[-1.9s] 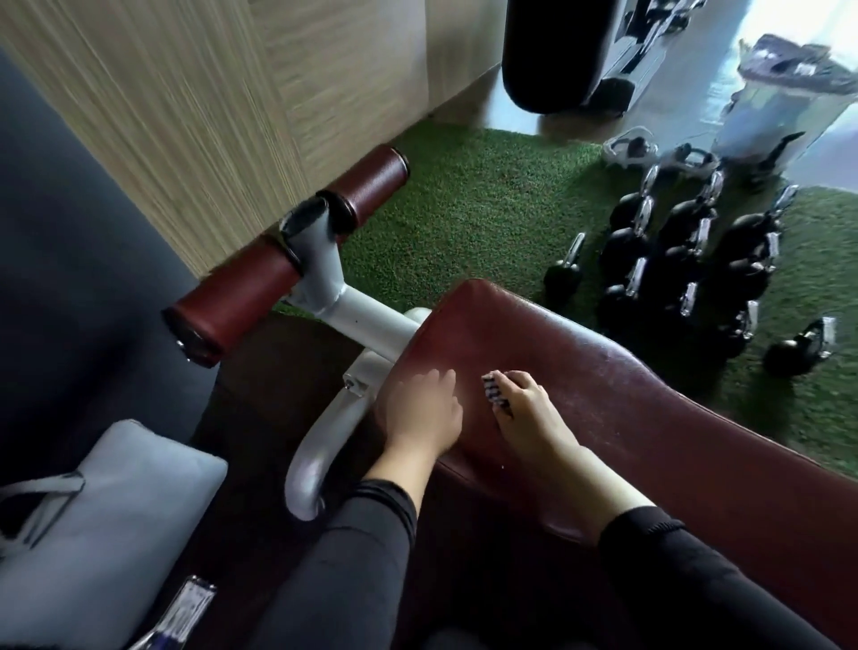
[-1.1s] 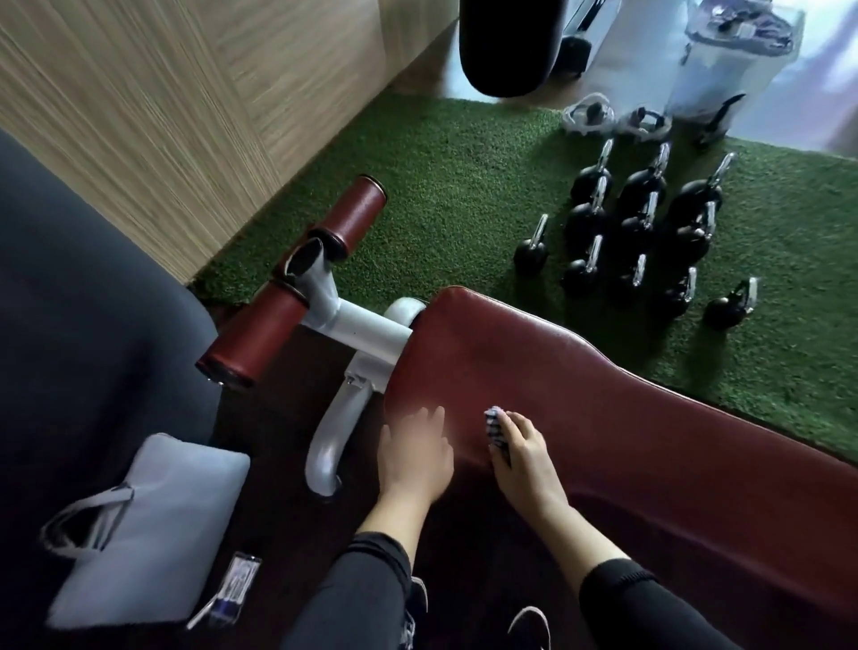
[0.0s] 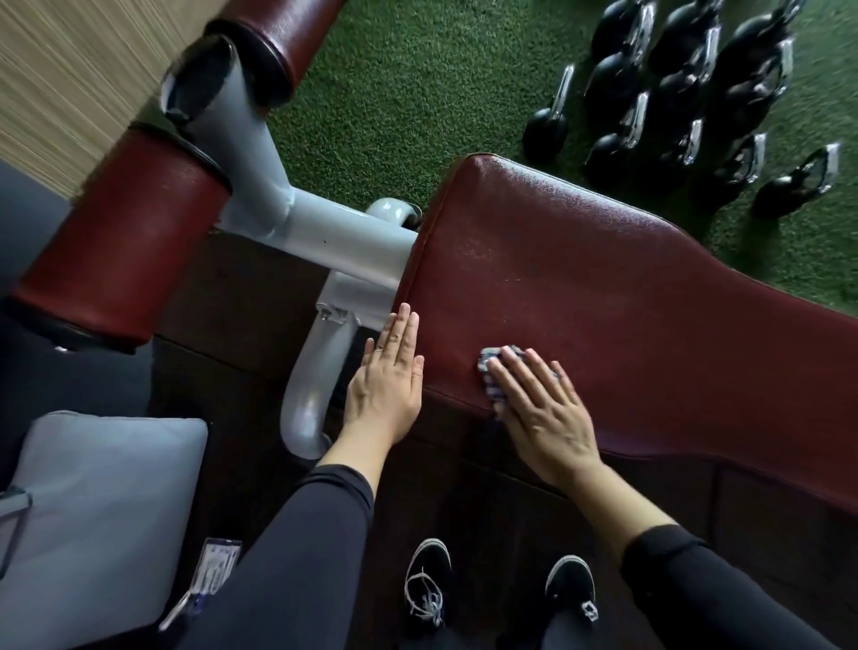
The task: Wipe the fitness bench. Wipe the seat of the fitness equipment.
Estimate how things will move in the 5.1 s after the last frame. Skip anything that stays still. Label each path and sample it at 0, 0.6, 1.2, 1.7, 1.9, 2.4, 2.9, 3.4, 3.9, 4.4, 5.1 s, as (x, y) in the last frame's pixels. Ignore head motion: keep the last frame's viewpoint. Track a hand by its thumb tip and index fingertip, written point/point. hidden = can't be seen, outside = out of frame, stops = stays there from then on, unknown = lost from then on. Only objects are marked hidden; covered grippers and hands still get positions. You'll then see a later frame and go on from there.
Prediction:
blue and white checkered cloth: (492, 371) (489, 355) (543, 401) (812, 520) outside hidden hidden hidden hidden hidden hidden
left hand: (418, 358)/(408, 311) (426, 355)/(409, 310) (519, 421)/(505, 361) (798, 578)/(758, 440) outside unknown
right hand: (503, 404)/(496, 362) (502, 378)/(493, 343) (562, 436)/(557, 383) (823, 607)/(850, 506) outside unknown

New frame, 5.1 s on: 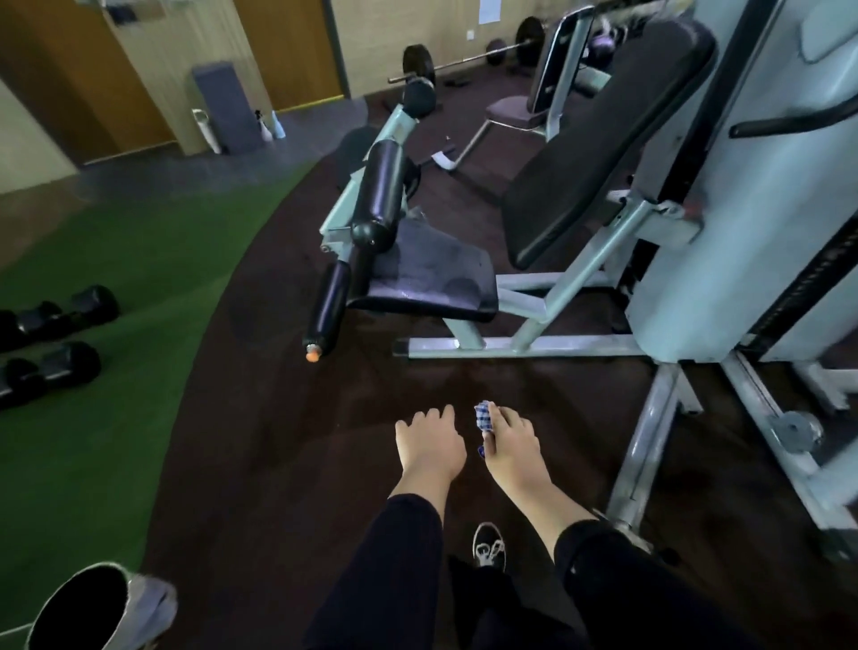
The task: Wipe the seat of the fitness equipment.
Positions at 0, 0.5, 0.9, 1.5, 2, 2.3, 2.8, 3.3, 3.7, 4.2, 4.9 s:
blue and white checkered cloth: (483, 417) (473, 305) (470, 269) (467, 283) (465, 286) (465, 291) (472, 282) (459, 288) (482, 293) (479, 279) (462, 272)
left hand: (453, 426)/(447, 398) (454, 308)/(448, 295) (447, 268)/(443, 259) (446, 287)/(446, 277) (453, 282)/(453, 271) (454, 282)/(455, 271) (453, 282)/(454, 270) (452, 281)/(453, 270) (452, 281)/(453, 270) (450, 279)/(451, 268) (454, 267)/(452, 255)
right hand: (487, 434)/(492, 400) (478, 315)/(481, 295) (473, 275)/(478, 261) (468, 290)/(471, 279) (464, 286)/(465, 273) (465, 296)/(465, 284) (473, 280)/(474, 270) (459, 288)/(461, 276) (480, 295)/(483, 285) (481, 279)/(485, 270) (460, 275)/(460, 261)

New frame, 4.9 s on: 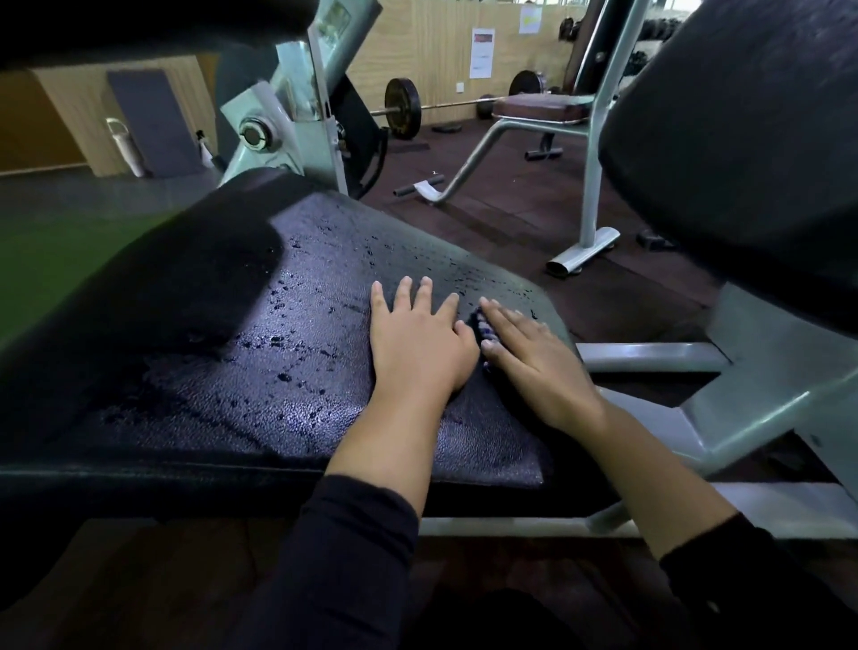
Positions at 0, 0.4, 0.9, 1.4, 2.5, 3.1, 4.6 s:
blue and white checkered cloth: (485, 331) (476, 271) (503, 300) (535, 292) (510, 371) (429, 376) (402, 395)
left hand: (462, 313)/(454, 279) (465, 311)/(455, 277) (465, 309)/(456, 274) (465, 310)/(455, 277) (471, 309)/(461, 278) (280, 373)/(293, 315) (252, 343)/(262, 296)
right hand: (483, 342)/(479, 298) (478, 273)/(473, 253) (507, 304)/(500, 278) (530, 292)/(523, 276) (511, 368)/(507, 335) (427, 386)/(434, 328) (407, 413)/(386, 354)

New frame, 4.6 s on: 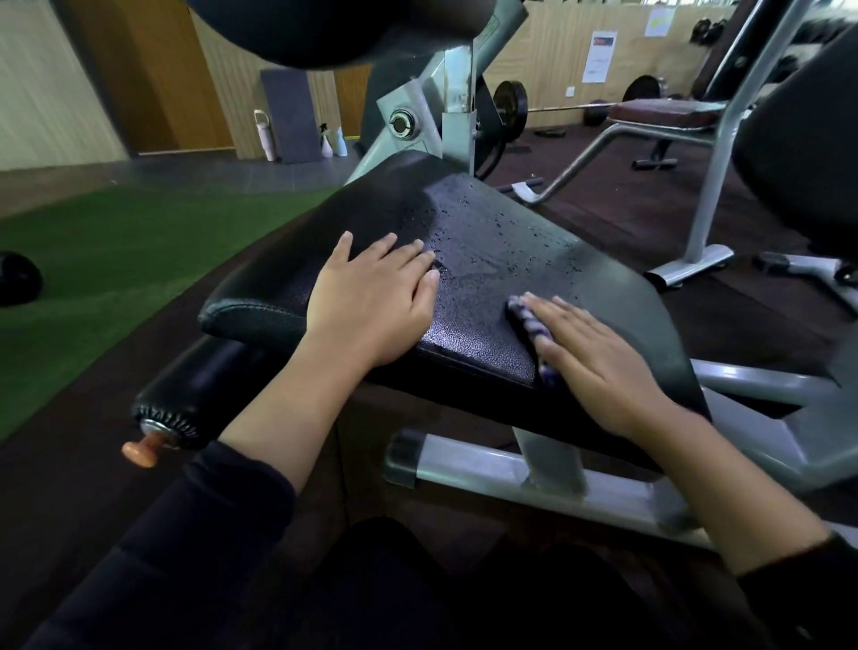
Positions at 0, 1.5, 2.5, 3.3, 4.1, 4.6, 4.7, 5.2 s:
blue and white checkered cloth: (531, 328) (553, 284) (531, 261) (467, 222) (480, 201) (460, 210) (453, 193) (521, 235)
left hand: (431, 268)/(432, 239) (444, 234)/(447, 211) (445, 232)/(448, 208) (456, 234)/(452, 206) stops
right hand: (537, 339)/(519, 297) (552, 280)/(542, 255) (531, 251)/(524, 224) (467, 215)/(458, 191) (481, 194)/(474, 180) (465, 204)/(457, 185) (456, 186)/(448, 172) (522, 229)/(515, 213)

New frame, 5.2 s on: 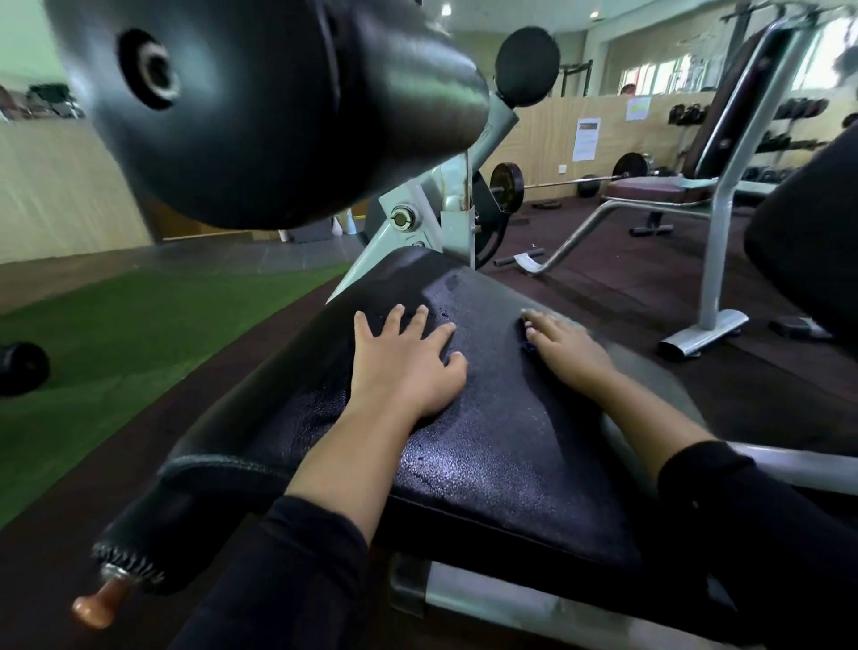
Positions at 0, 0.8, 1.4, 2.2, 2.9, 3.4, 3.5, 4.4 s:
blue and white checkered cloth: (528, 332) (431, 390) (278, 433) (392, 399) (376, 367) (354, 365) (346, 363) (342, 308)
left hand: (457, 345)/(453, 313) (272, 365)/(280, 345) (235, 362)/(274, 361) (224, 355)/(265, 375) (262, 358)/(271, 345) (279, 352)/(276, 332) (280, 350)/(277, 328) (293, 341)/(287, 319)
right hand: (529, 327)/(520, 309) (431, 394)/(418, 352) (289, 444)/(275, 387) (392, 398)/(367, 357) (373, 368)/(338, 337) (365, 369)/(321, 329) (351, 358)/(312, 328) (343, 299)/(324, 289)

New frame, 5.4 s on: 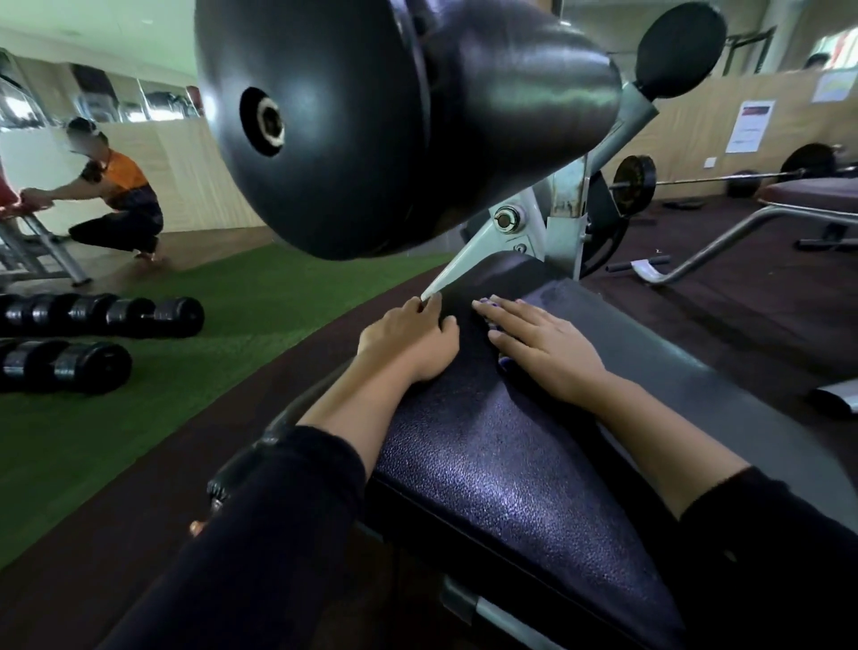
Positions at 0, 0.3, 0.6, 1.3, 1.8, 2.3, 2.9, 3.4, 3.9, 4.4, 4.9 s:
blue and white checkered cloth: (493, 331) (473, 295) (542, 279) (535, 284) (479, 266) (443, 292) (354, 363) (368, 432) (384, 437) (367, 465) (634, 396)
left hand: (452, 313)/(436, 292) (456, 308)/(442, 284) (456, 307)/(445, 282) (456, 306)/(444, 282) (454, 307)/(442, 286) (367, 336)/(374, 327) (259, 406)/(315, 392) (258, 409)/(311, 413) (253, 409)/(310, 407) (292, 406)/(305, 381) (582, 393)/(569, 372)
right hand: (489, 332)/(472, 299) (469, 284)/(455, 272) (551, 282)/(541, 267) (547, 292)/(540, 283) (475, 256)/(463, 256) (439, 279)/(422, 276) (326, 344)/(327, 343) (371, 436)/(339, 394) (392, 442)/(361, 397) (364, 478)/(348, 413) (631, 408)/(624, 373)

